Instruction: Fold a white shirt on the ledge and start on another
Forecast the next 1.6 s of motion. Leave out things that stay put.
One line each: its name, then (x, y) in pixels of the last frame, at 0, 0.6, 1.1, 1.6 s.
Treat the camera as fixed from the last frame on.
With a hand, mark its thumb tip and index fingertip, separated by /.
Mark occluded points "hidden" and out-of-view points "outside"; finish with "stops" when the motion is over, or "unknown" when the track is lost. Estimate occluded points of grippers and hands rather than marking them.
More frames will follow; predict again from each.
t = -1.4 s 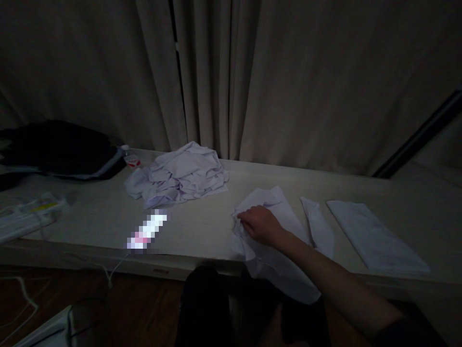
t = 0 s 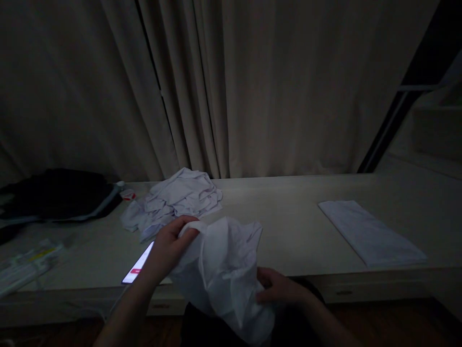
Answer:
white collared shirt: (224, 275) (302, 242) (265, 228) (247, 221)
left hand: (198, 227)/(198, 225) (221, 263)/(223, 265) unknown
right hand: (259, 310)/(245, 284) (403, 188)/(415, 194) unknown

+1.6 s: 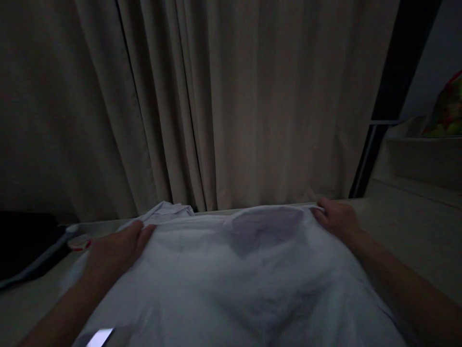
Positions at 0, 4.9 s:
white collared shirt: (238, 284) (253, 321)
right hand: (314, 211)/(321, 210) (347, 247)/(351, 244)

